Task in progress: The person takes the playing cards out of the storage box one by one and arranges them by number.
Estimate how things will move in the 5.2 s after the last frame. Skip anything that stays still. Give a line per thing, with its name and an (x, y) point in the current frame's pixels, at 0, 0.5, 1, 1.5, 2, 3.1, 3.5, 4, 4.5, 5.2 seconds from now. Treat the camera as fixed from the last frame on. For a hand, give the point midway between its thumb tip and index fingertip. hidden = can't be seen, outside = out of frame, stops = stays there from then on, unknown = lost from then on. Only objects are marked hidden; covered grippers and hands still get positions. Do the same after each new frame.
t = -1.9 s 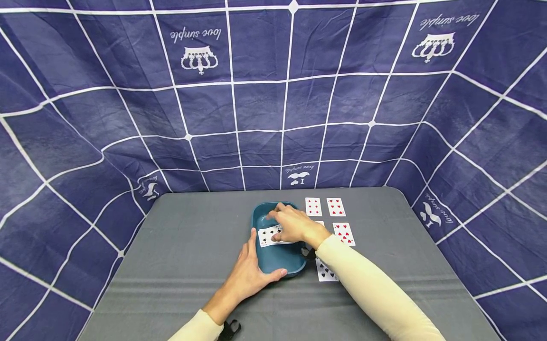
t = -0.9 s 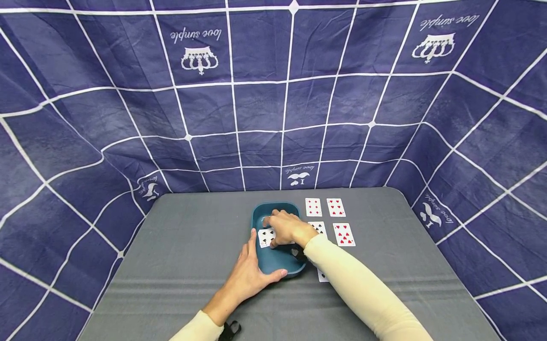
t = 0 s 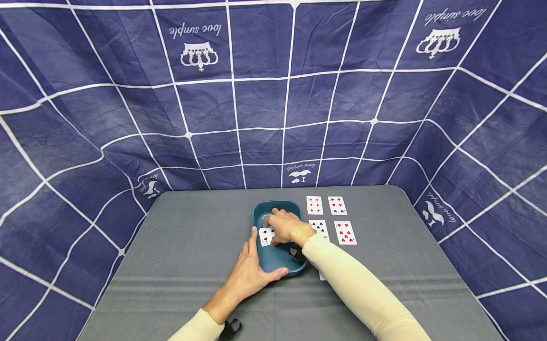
six of spades card: (270, 236) (270, 236) (271, 233) (271, 228) (272, 220) (290, 213) (301, 209) (316, 207) (331, 206) (347, 203)
right hand: (264, 240) (264, 239) (264, 234) (259, 228) (260, 223) (282, 215) (292, 213) (311, 213) (324, 208) (342, 206)

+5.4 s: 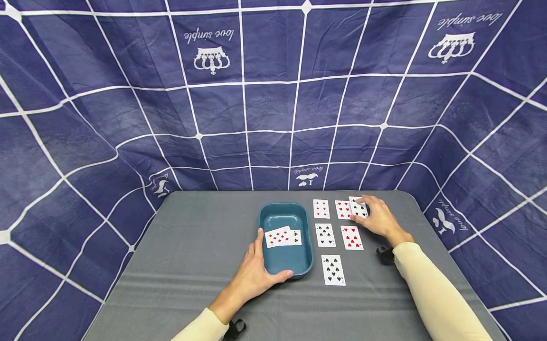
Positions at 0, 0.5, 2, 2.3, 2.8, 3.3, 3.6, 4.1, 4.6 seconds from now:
right hand: (354, 210) (359, 210) (364, 213) (363, 212) (364, 208) (356, 204) (349, 202) (334, 202) (314, 205)

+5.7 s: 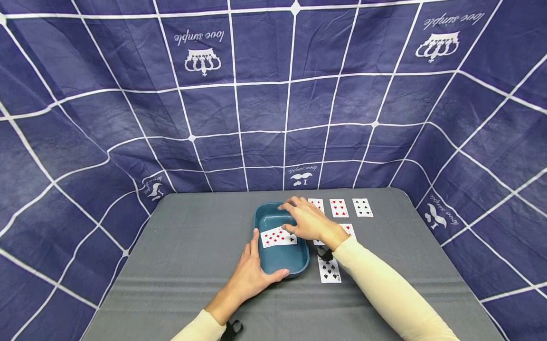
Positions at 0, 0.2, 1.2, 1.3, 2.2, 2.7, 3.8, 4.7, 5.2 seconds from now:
right hand: (277, 220) (274, 222) (265, 238) (265, 239) (265, 243) (266, 243) (266, 242) (266, 237) (262, 234)

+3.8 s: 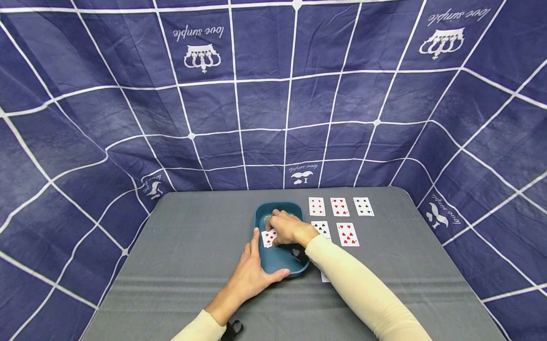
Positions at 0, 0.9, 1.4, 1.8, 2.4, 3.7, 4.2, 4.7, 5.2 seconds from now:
eight of diamonds card: (272, 238) (273, 234) (272, 232) (272, 230) (273, 226) (287, 223) (303, 223) (325, 231) (346, 248)
right hand: (266, 241) (266, 237) (263, 234) (261, 232) (264, 229) (280, 225) (297, 224) (318, 233) (338, 250)

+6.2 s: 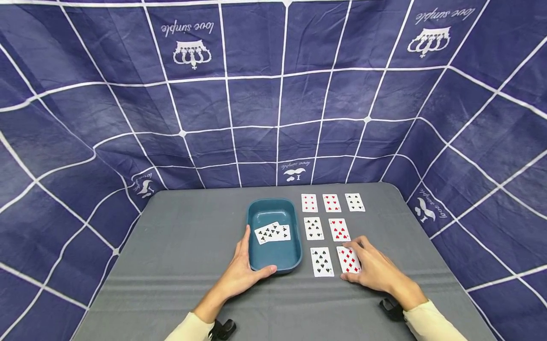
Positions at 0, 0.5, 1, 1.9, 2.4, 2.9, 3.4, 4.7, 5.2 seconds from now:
right hand: (340, 266) (340, 264) (340, 264) (319, 246) (286, 232) (264, 233) (259, 238) stops

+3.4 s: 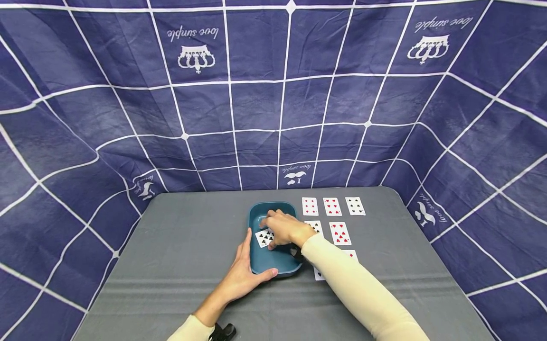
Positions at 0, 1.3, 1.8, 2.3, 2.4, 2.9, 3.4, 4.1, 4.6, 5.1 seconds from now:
eight of clubs card: (266, 238) (267, 237) (268, 236) (270, 228) (272, 227) (287, 228) (305, 237) (337, 244) (355, 252) (373, 259)
right hand: (260, 241) (261, 241) (260, 238) (258, 231) (260, 229) (280, 232) (296, 240) (328, 248) (348, 256) (363, 264)

